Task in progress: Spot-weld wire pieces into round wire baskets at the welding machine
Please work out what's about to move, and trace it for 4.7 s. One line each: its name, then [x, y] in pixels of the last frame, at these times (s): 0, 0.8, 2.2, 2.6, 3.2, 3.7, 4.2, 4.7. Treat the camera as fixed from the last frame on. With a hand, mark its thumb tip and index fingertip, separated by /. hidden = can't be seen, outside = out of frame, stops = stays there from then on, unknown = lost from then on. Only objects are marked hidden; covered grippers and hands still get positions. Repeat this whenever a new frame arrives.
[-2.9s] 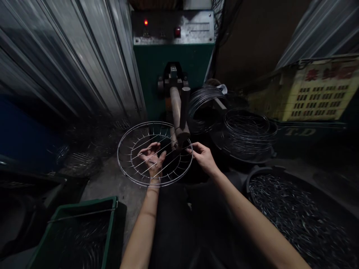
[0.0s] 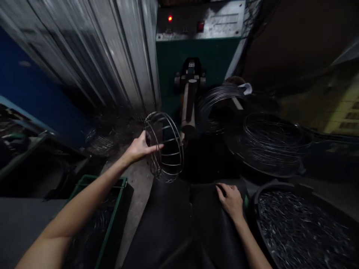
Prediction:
round wire basket: [164, 147] [132, 199] hidden hidden hidden hidden hidden hidden
round wire basket: hidden hidden hidden hidden hidden [202, 195] [203, 191] [199, 172]
short bent wire piece: hidden hidden hidden hidden hidden [257, 211] [200, 190] [199, 168]
left hand: [160, 146]/[153, 135] [132, 192]/[123, 189] unknown
right hand: [218, 187]/[217, 185] [218, 194]/[220, 191] [269, 204]/[274, 202] [289, 229]/[295, 229] unknown

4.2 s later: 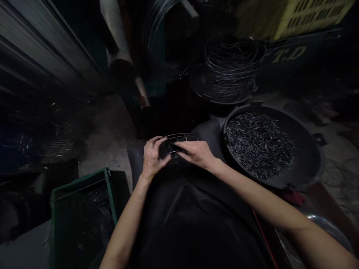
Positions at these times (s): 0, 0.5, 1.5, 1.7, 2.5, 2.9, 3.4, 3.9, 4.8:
round wire basket: [178, 147] [166, 131] [155, 129] [152, 128] [148, 121] [148, 118] [146, 117] [145, 115] [163, 133]
short bent wire piece: [176, 147] [166, 127] [153, 123] [149, 123] [145, 117] [145, 114] [143, 113] [143, 110] hidden
left hand: [168, 153]/[165, 139] [154, 140]/[150, 125] [145, 139]/[139, 125] [143, 139]/[135, 125] [142, 132]/[133, 120] [143, 129]/[134, 117] [141, 128]/[132, 115] [140, 125]/[131, 112] [148, 144]/[140, 127]
right hand: [178, 152]/[174, 144] [168, 137]/[163, 132] [159, 131]/[153, 132] [157, 132]/[151, 132] [157, 123]/[149, 126] [156, 122]/[148, 123] [154, 119]/[146, 120] [152, 115]/[145, 118] [233, 151]/[232, 149]

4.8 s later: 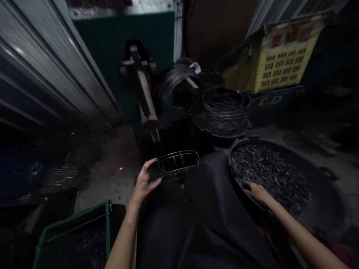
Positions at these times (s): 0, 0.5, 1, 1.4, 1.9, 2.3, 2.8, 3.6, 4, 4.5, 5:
round wire basket: [174, 165] [184, 173] [183, 168] [177, 170] [169, 160] [164, 154] [163, 152] [160, 151] [162, 151] [183, 174] [184, 174]
short bent wire piece: hidden hidden [203, 170] [175, 162] [164, 154] [160, 148] [160, 146] hidden hidden hidden hidden
left hand: [160, 175]/[155, 159] [170, 179]/[169, 164] [170, 174]/[169, 160] [166, 175]/[166, 160] [157, 168]/[155, 153] [155, 161]/[151, 147] [153, 158]/[151, 145] [148, 161]/[139, 147] [152, 164]/[140, 151] [171, 179]/[164, 163] [172, 179]/[167, 166]
right hand: [244, 186]/[243, 183] [256, 179]/[259, 183] [207, 176]/[203, 170] [179, 171]/[173, 167] [170, 164]/[162, 162] [167, 157]/[159, 156] [167, 156]/[157, 154] [198, 161]/[192, 155] [249, 189]/[248, 187] [269, 184]/[268, 180] [239, 204]/[237, 205]

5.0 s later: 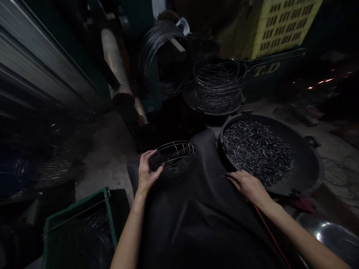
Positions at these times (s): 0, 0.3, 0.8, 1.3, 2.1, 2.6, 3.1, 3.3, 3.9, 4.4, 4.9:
round wire basket: [173, 158] [170, 153] [162, 153] [153, 147] [145, 137] [146, 138] [161, 143] [159, 144] [161, 148] [152, 147] [148, 138]
short bent wire piece: [225, 176] [207, 161] [161, 146] [150, 141] [142, 131] hidden hidden hidden hidden hidden hidden
short bent wire piece: hidden hidden hidden hidden hidden hidden hidden hidden [159, 146] [147, 139] [144, 133]
left hand: [161, 165]/[154, 153] [160, 160]/[156, 146] [153, 160]/[147, 145] [145, 156]/[136, 143] [139, 145]/[129, 134] [137, 152]/[120, 141] [146, 156]/[135, 142] [146, 154]/[136, 140] [149, 157]/[147, 140] [143, 155]/[135, 140] [140, 148]/[133, 134]
right hand: [227, 178]/[225, 179] [207, 165]/[205, 161] [168, 156]/[159, 155] [159, 150]/[148, 152] [153, 139]/[143, 141] [220, 141]/[219, 136] [240, 159]/[240, 160] [237, 149]/[239, 150] [162, 151]/[156, 144] [158, 147]/[147, 148] [152, 142]/[144, 142]

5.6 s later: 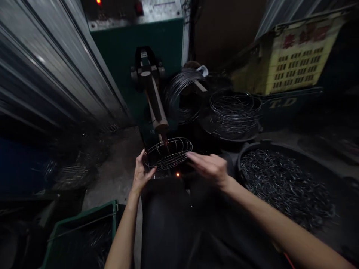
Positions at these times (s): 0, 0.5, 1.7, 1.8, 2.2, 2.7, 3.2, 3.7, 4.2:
round wire basket: [168, 153] [186, 176] [181, 171] [180, 170] [175, 162] [173, 156] [170, 152] [169, 151] [186, 175]
short bent wire piece: hidden hidden [178, 162] [176, 161] [172, 156] [169, 150] [167, 147] hidden hidden
left hand: [156, 164]/[144, 148] [169, 183]/[164, 166] [171, 176]/[168, 161] [170, 175]/[166, 160] [165, 170]/[162, 157] [164, 164]/[160, 151] [161, 159]/[158, 147] [160, 163]/[147, 151] [176, 179]/[171, 165]
right hand: [194, 160]/[188, 153] [257, 197]/[255, 194] [185, 170]/[176, 168] [183, 169]/[176, 168] [178, 164]/[172, 162] [177, 160]/[168, 158] [175, 155]/[167, 154] [229, 163]/[226, 155] [258, 197]/[257, 195]

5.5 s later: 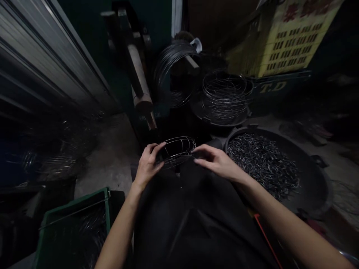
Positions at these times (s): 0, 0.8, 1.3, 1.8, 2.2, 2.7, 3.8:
round wire basket: [176, 152] [165, 149] [162, 144] [160, 141] [157, 140] [156, 140] [190, 166]
short bent wire piece: [192, 153] [161, 144] [158, 139] [157, 135] [156, 135] hidden hidden
left hand: [161, 160]/[165, 143] [153, 159]/[151, 142] [151, 154]/[148, 137] [150, 151]/[146, 134] [145, 148]/[145, 132] [147, 153]/[132, 141] [179, 180]/[176, 164]
right hand: [196, 158]/[192, 153] [169, 152]/[162, 152] [167, 146]/[159, 149] [165, 144]/[156, 145] [163, 143]/[155, 143] [228, 149]/[225, 145] [262, 169]/[260, 169]

